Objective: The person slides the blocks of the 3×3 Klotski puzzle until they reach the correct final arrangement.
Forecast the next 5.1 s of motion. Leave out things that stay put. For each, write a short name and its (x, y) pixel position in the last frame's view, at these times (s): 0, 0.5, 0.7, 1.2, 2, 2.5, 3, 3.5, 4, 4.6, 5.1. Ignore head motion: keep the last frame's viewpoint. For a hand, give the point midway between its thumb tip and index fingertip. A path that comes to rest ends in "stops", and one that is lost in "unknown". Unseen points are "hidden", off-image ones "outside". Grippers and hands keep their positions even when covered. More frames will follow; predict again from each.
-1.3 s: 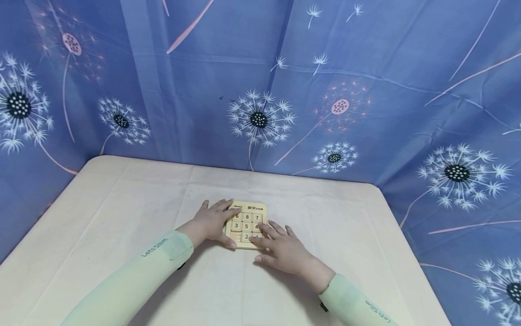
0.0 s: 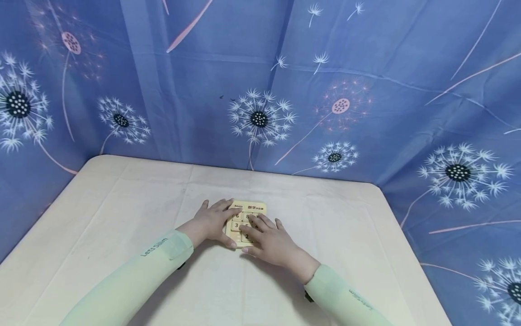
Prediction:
wooden number tile 3: (236, 225) (236, 226) (236, 227) (237, 230) (237, 234) stops
right hand: (244, 237) (242, 237) (241, 238) (242, 242) (242, 249) unknown

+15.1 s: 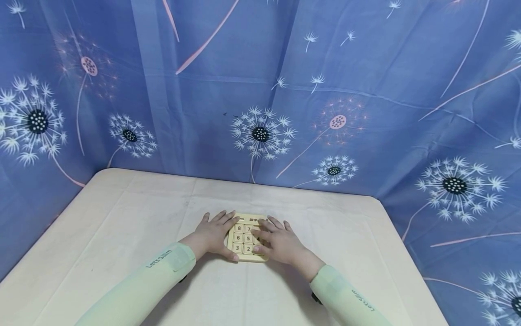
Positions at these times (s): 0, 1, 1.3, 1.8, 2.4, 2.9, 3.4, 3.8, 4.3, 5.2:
right hand: (255, 239) (264, 249) stops

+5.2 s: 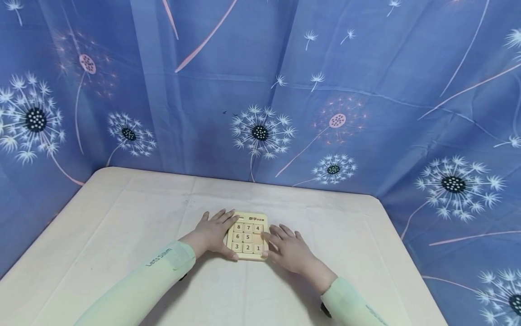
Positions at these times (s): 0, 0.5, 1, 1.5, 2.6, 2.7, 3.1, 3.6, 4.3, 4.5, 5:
wooden number tile 1: (258, 248) (258, 248) (258, 248) (258, 247) (258, 242) (258, 241) (258, 239) stops
right hand: (266, 243) (266, 254) (264, 260) (263, 262) (262, 256) (262, 255) (262, 252) (261, 250) (263, 249) (261, 253) (255, 259)

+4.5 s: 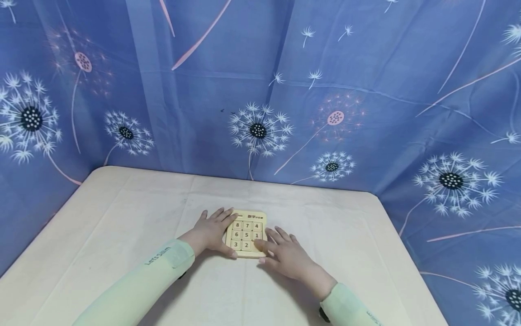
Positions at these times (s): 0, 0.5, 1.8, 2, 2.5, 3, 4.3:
wooden number tile 2: (247, 245) (247, 245) (251, 246) (253, 246) (257, 246) (257, 246) hidden
right hand: (260, 251) (254, 257) (260, 256) (262, 256) (266, 256) (265, 256) (244, 255)

